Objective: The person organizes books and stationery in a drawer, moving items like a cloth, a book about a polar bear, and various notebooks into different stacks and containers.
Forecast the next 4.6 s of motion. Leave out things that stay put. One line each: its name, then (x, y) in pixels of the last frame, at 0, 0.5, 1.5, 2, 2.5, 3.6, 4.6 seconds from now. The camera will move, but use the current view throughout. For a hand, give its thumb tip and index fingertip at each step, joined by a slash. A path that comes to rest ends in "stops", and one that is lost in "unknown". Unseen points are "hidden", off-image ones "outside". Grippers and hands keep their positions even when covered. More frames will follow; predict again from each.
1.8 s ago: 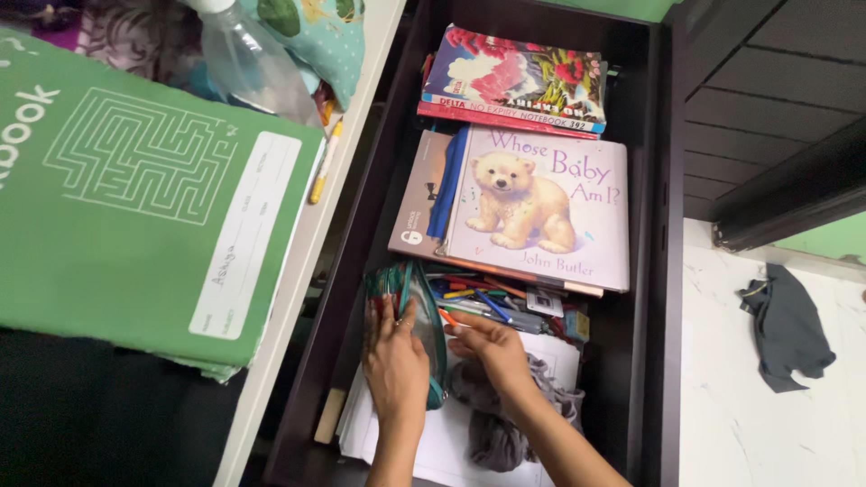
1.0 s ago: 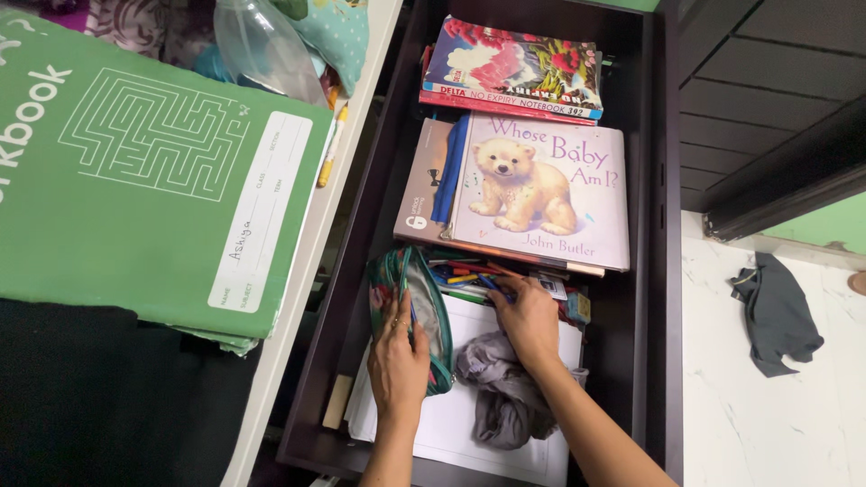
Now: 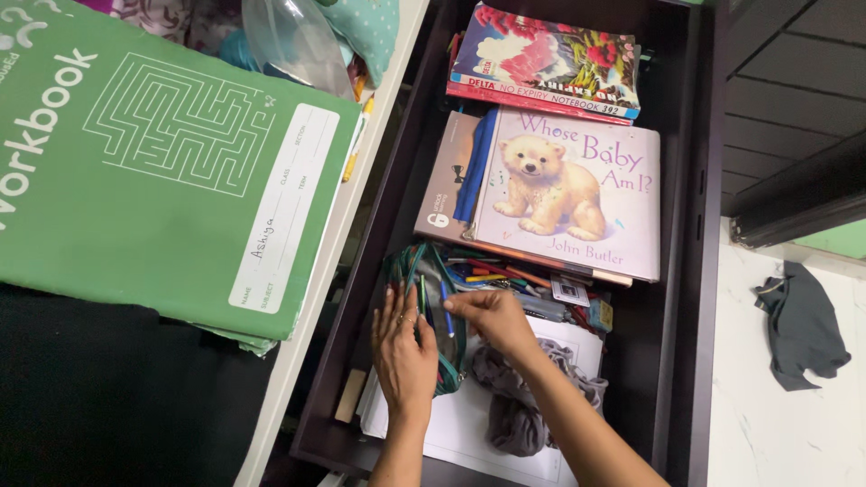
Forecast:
blue marker: (447, 307) (439, 323) stops
yellow marker: (483, 277) (478, 279) (446, 303) (435, 309) (422, 315) stops
red marker: hidden hidden hidden (480, 274) (485, 269) (413, 322) (413, 322)
left hand: (420, 316)/(410, 284) (420, 316)/(411, 282) (407, 318)/(398, 280) (427, 315)/(414, 280) (424, 315)/(411, 280) (411, 318)/(402, 279) (392, 325)/(379, 284)
right hand: (447, 304)/(446, 304) (486, 282)/(480, 268) (459, 300)/(449, 293) (497, 285)/(501, 268) (496, 281)/(500, 276) (482, 282)/(478, 265) (469, 275)/(469, 261)

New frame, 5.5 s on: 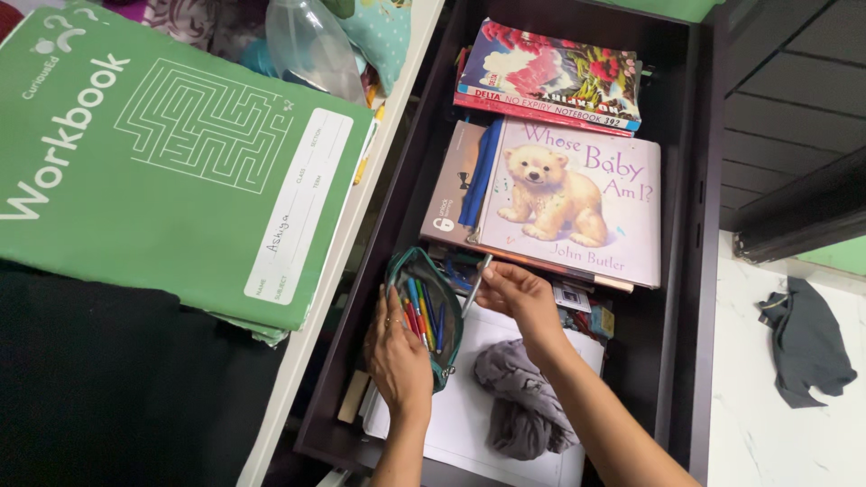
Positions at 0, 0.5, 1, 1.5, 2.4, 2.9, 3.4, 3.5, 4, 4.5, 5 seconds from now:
green zippered pencil pouch: (425, 314) (416, 313) (436, 313) (434, 312) (433, 313) (434, 315) (431, 315) (430, 315) (427, 312) (419, 308) (401, 323)
white pen: (476, 285) (400, 315) hidden hidden hidden hidden hidden hidden hidden hidden hidden
light orange pen: hidden hidden hidden (525, 279) (450, 327) stops
grey-blue pen: hidden hidden hidden hidden hidden (481, 273) (469, 280) (469, 294) (431, 308) hidden hidden
left hand: (403, 326)/(388, 285) (390, 332)/(380, 293) (426, 324)/(422, 279) (421, 321)/(424, 277) (422, 315)/(411, 276) (428, 314)/(420, 275) (419, 323)/(422, 281) (419, 323)/(419, 281) (414, 322)/(415, 281) (411, 323)/(411, 282) (457, 323)/(465, 282)
right hand: (489, 272)/(483, 270) (441, 316)/(436, 302) (527, 291)/(528, 279) (527, 285)/(528, 279) (487, 310)/(489, 298) (503, 285)/(502, 268) (489, 290)/(492, 279) (476, 295)/(483, 285) (440, 321)/(441, 309) (427, 330)/(427, 307) (489, 319)/(485, 301)

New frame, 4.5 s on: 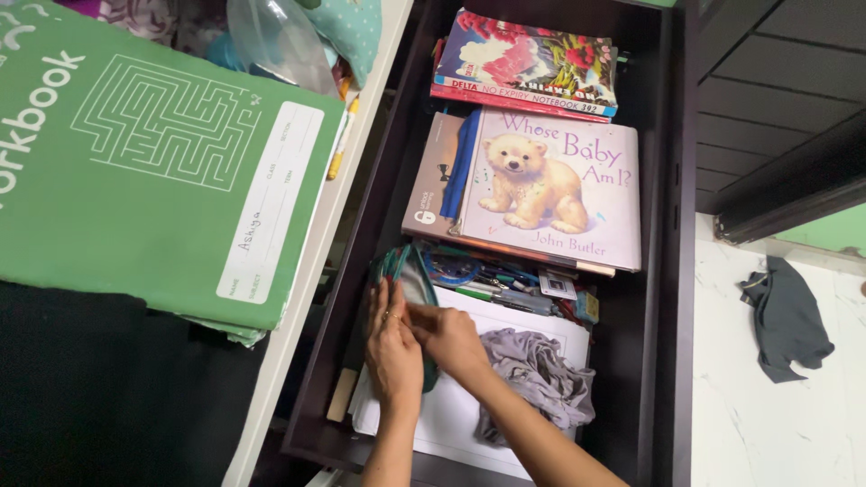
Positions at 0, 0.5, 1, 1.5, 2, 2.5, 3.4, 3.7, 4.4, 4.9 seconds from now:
green zippered pencil pouch: (405, 306) (386, 322) stops
polar bear picture book: (549, 188) (549, 188) (549, 188) (549, 188) (549, 188) (549, 188) (546, 197) (541, 199) (536, 203) (533, 203)
grey-purple cloth: (536, 383) (536, 383) (536, 383) (536, 383) (536, 383) (536, 383) (536, 383) (536, 383) (536, 383) (505, 375)
small white card: (558, 284) (558, 284) (548, 281) (522, 284) (464, 307) (463, 293) hidden hidden hidden hidden
left hand: (396, 321)/(395, 279) (442, 318)/(448, 277) (493, 325)/(501, 287) (479, 325)/(485, 281) (456, 324)/(459, 303) (456, 284)/(443, 249) (457, 255)/(444, 223) (461, 262)/(442, 229) (451, 261)/(435, 235) (450, 255)/(434, 233)
right hand: (413, 327)/(413, 304) (475, 313)/(470, 295) (534, 328)/(541, 294) (523, 351)/(520, 304) (479, 382)/(472, 343) (512, 296)/(507, 264) (487, 269)/(522, 213) (503, 276)/(519, 222) (500, 273)/(501, 233) (477, 395)/(496, 330)

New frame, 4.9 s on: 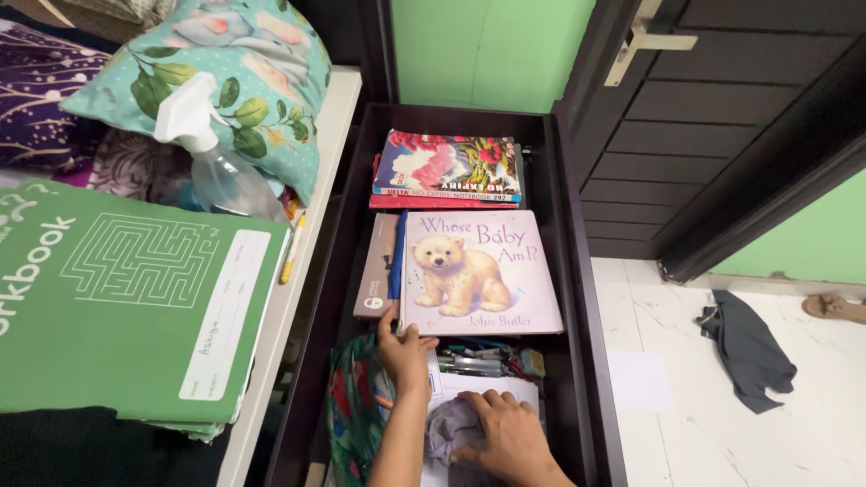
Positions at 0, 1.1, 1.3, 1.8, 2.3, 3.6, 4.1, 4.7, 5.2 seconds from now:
polar bear picture book: (478, 271) (469, 293) (472, 290) (472, 286) (466, 293) (467, 287) (465, 274) (449, 272) (465, 269)
grey-purple cloth: (460, 430) (453, 327) (458, 310) (426, 312) (490, 323) (459, 299) (456, 298) (507, 286) (527, 288)
left hand: (415, 328)/(399, 309) (400, 344)/(386, 309) (408, 349)/(396, 315) (401, 346)/(396, 319) (404, 347)/(393, 312) (423, 323)/(408, 289) (420, 306)/(407, 276) (407, 310)/(400, 274) (433, 294)/(427, 263)
right hand: (453, 460)/(464, 392) (459, 304)/(475, 262) (466, 271)/(469, 238) (423, 345)/(403, 308) (497, 282)/(484, 253) (486, 270)/(511, 223) (437, 287)/(434, 244) (467, 267)/(474, 240) (460, 287)/(462, 252)

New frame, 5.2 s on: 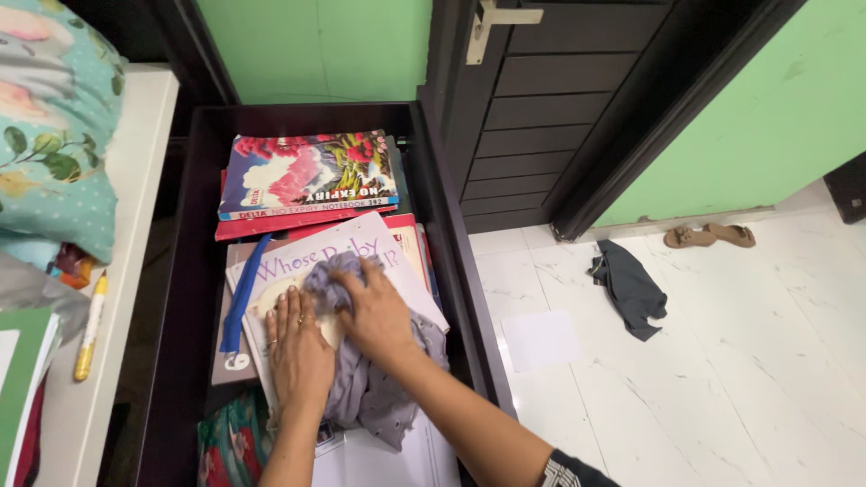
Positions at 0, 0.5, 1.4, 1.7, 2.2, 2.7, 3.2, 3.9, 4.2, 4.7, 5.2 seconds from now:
polar bear picture book: (341, 295) (336, 297) (330, 299) (332, 305) (335, 304) (334, 304) (332, 303) (335, 299) (334, 309) (324, 303) (328, 297)
grey-purple cloth: (375, 352) (385, 360) (329, 351) (349, 344) (351, 346) (347, 379) (357, 409) (380, 393) (375, 420) (385, 433) (385, 433)
left hand: (315, 325)/(301, 291) (306, 312)/(291, 278) (273, 295)/(231, 249) (273, 301)/(237, 253) (273, 278)/(223, 253) (269, 273)/(220, 262) (289, 291)/(231, 272) (289, 352)/(274, 321) (293, 355)/(262, 324) (298, 380)/(266, 350) (264, 369)/(214, 319)
right hand: (342, 314)/(336, 274) (342, 350)/(336, 310) (278, 290)/(260, 258) (332, 265)/(324, 234) (323, 299)/(314, 266) (299, 360)/(283, 327) (340, 406)/(301, 391) (366, 356)/(359, 318) (396, 406)/(394, 368) (391, 332)/(409, 292) (411, 308)/(427, 282)

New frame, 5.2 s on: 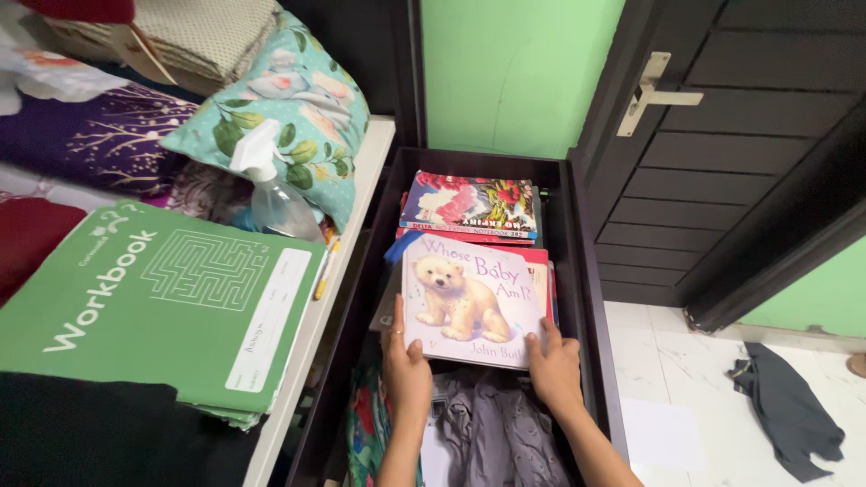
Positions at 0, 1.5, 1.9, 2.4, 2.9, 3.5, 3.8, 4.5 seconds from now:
polar bear picture book: (475, 300) (175, 254) (169, 264) (152, 265) (175, 285) (180, 291) (169, 293) (169, 293)
left hand: (416, 344)/(395, 296) (177, 386)/(104, 394) (189, 377)/(119, 402) (213, 361)/(136, 387) (231, 333)/(141, 345) (263, 317)/(199, 305) (298, 297)/(246, 285) (473, 324)/(457, 285)
right hand: (531, 336)/(549, 319) (283, 185)/(275, 170) (254, 178)/(242, 179) (228, 202)/(235, 164) (265, 259)/(291, 194) (266, 287)/(265, 249) (300, 293)/(297, 252) (474, 325)/(473, 297)

